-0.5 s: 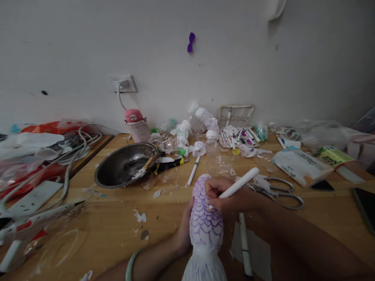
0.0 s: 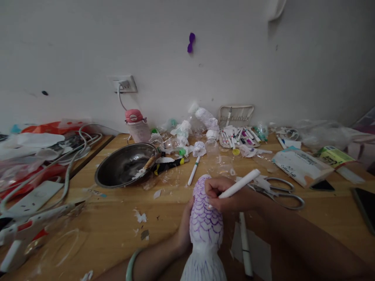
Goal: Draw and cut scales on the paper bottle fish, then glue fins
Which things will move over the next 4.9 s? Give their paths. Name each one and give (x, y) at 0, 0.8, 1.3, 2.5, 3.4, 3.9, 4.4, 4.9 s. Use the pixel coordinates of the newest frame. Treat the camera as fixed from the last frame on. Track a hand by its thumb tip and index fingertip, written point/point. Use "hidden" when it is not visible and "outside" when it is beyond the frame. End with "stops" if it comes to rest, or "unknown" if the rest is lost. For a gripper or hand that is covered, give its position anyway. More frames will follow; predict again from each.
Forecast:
white marker with pink tip: (236, 187) (236, 187) (239, 195) (231, 187) (228, 186) (233, 190) (226, 188) (225, 187)
left hand: (196, 195)/(203, 197) (199, 194)/(209, 199) (198, 194)/(209, 198) (198, 192)/(210, 196) (197, 190)/(209, 192) (201, 192)/(211, 198) (203, 193)/(213, 198) (203, 193)/(214, 198)
right hand: (212, 207)/(218, 200) (210, 201)/(216, 195) (211, 209)/(217, 204) (210, 209)/(214, 203) (209, 206)/(214, 202) (206, 207)/(212, 204) (207, 206)/(211, 202) (207, 210)/(213, 205)

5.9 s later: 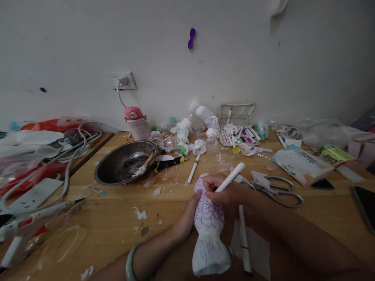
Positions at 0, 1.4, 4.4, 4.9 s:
paper bottle fish with purple scales: (209, 220) (201, 218) hidden hidden
left hand: (201, 190)/(213, 196) (194, 185)/(207, 190) unknown
right hand: (208, 201)/(214, 195) (205, 200)/(214, 196) (204, 212)/(213, 205) (202, 215)/(211, 206)

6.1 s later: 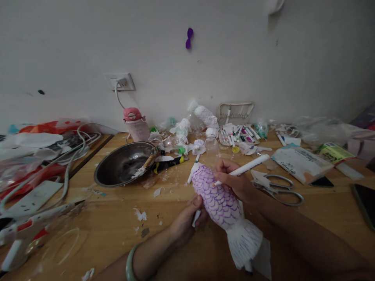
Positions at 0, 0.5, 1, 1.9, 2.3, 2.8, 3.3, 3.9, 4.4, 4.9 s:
paper bottle fish with purple scales: (223, 209) (211, 213) (210, 213) (210, 213) (210, 213) (205, 213) (206, 215) (205, 215) (205, 212) (206, 214)
white marker with pink tip: (243, 169) (240, 179) (232, 181) (230, 173) (231, 172) (237, 179) (239, 177) (237, 176) (246, 183) (234, 180)
small white marker cap: (196, 218) (195, 226) (194, 224) hidden hidden hidden hidden hidden hidden hidden
left hand: (201, 194)/(206, 210) (200, 193)/(215, 204) (201, 192)/(215, 201) (203, 193)/(213, 201) (202, 193)/(213, 201) (197, 187)/(213, 198) (198, 192)/(212, 201) (199, 189)/(211, 199) (199, 187)/(214, 196) (200, 189)/(214, 198)
right hand: (213, 175)/(222, 178) (207, 185)/(217, 185) (209, 194)/(216, 192) (210, 190)/(217, 186) (210, 189)/(217, 185) (207, 187)/(217, 186) (210, 190)/(219, 188) (211, 189)/(219, 186) (210, 187)/(219, 188) (208, 191)/(216, 189)

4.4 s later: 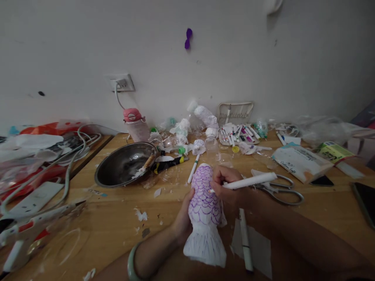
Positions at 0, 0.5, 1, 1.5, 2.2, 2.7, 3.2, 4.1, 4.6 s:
white marker with pink tip: (246, 183) (233, 180) (232, 178) (230, 177) (231, 184) stops
left hand: (199, 187)/(214, 196) (201, 189)/(214, 198) (201, 188)/(217, 198) (201, 189)/(211, 196) (202, 189)/(217, 199) (200, 190)/(211, 198) (198, 189)/(214, 198) (199, 187)/(211, 194) (199, 187)/(205, 190)
right hand: (210, 187)/(219, 188) (208, 191)/(216, 188) (207, 191)/(214, 188) (210, 195)/(217, 190) (207, 203)/(215, 198) (204, 202)/(212, 196) (203, 199)/(211, 194) (205, 202)/(213, 197) (205, 203)/(213, 197)

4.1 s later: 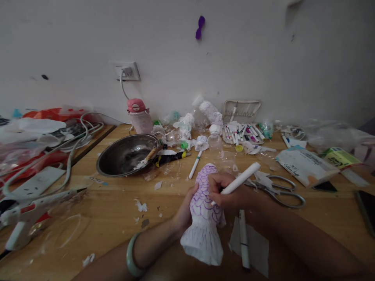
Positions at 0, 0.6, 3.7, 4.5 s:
paper bottle fish with purple scales: (205, 211) (204, 211) (202, 159) (240, 173)
white marker with pink tip: (238, 182) (235, 183) (297, 186) (276, 147)
left hand: (201, 183)/(212, 191) (201, 183)/(207, 187) (185, 133)/(211, 131) unknown
right hand: (208, 199)/(216, 194) (208, 200)/(216, 194) (254, 160)/(262, 150) (248, 139)/(248, 138)

